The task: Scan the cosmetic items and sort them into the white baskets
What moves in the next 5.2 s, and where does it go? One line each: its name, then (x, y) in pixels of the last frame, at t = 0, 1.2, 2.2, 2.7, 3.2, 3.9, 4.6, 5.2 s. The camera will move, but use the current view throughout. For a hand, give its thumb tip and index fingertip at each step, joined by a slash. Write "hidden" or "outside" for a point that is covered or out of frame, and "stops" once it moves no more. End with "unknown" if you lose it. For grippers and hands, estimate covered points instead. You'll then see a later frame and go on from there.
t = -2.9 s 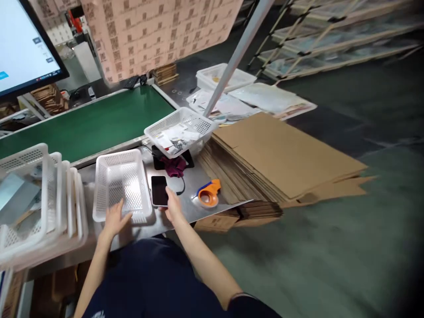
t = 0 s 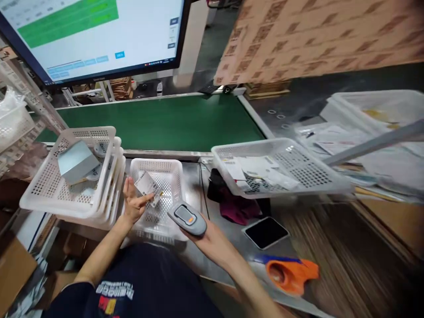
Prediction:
gray barcode scanner: (187, 220) (182, 198) (212, 171) (199, 178) (188, 183) (212, 204) (219, 205) (178, 195)
small labeled packet: (148, 187) (161, 204) (161, 204) (161, 204) (161, 204) hidden hidden hidden
light blue box: (78, 162) (96, 157) (155, 163) (152, 180) stops
tan cosmetic box: hidden hidden hidden (90, 166) (70, 170) (138, 184) (154, 206) (154, 206)
small round blue jar: hidden hidden hidden (106, 152) (106, 152) (102, 148) (99, 144) (134, 189)
left hand: (142, 199)/(149, 194) (81, 160)/(75, 152) (144, 153)/(142, 138) (91, 183)/(87, 159) (59, 159)/(58, 167) (133, 167)/(127, 174) (101, 150)/(94, 138) (139, 186)/(134, 184)
right hand: (180, 225)/(179, 215) (173, 207)/(174, 199) (202, 181)/(200, 169) (184, 185)/(183, 175) (180, 192)/(179, 183) (202, 210)/(200, 197) (199, 212)/(204, 199) (166, 194)/(170, 199)

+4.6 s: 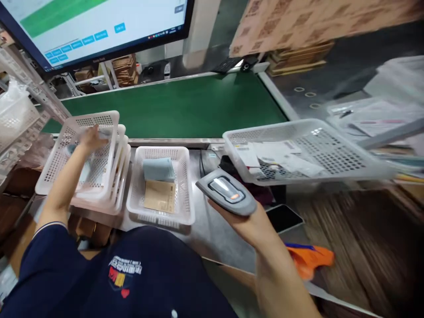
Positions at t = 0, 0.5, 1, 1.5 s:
gray barcode scanner: (227, 192) (184, 183) (178, 183) hidden
small round blue jar: (103, 134) (139, 178) (144, 180) (149, 182)
left hand: (105, 140)/(97, 129) (144, 175)/(139, 173) unknown
right hand: (205, 199)/(212, 186) (172, 182)/(176, 187) (169, 183)/(169, 185) unknown

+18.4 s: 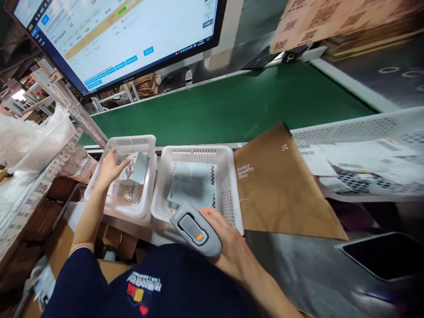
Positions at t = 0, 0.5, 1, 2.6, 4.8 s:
gray barcode scanner: (196, 231) (205, 241) (200, 238) outside hidden
silvery blue box: (134, 168) (131, 162) (128, 155) (199, 164) (199, 164)
right hand: (202, 233)/(186, 211) (212, 243)/(197, 227) (202, 241)/(187, 218) outside unknown

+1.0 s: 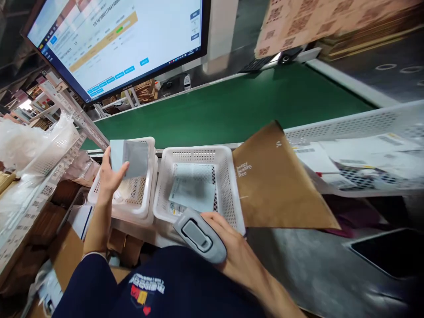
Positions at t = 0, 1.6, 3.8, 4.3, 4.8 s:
gray barcode scanner: (200, 236) outside hidden hidden (188, 176)
silvery blue box: (129, 158) (199, 166) (199, 166) (199, 166) hidden
left hand: (126, 163)/(111, 147) (358, 264)/(358, 274) unknown
right hand: (203, 239)/(187, 217) outside unknown

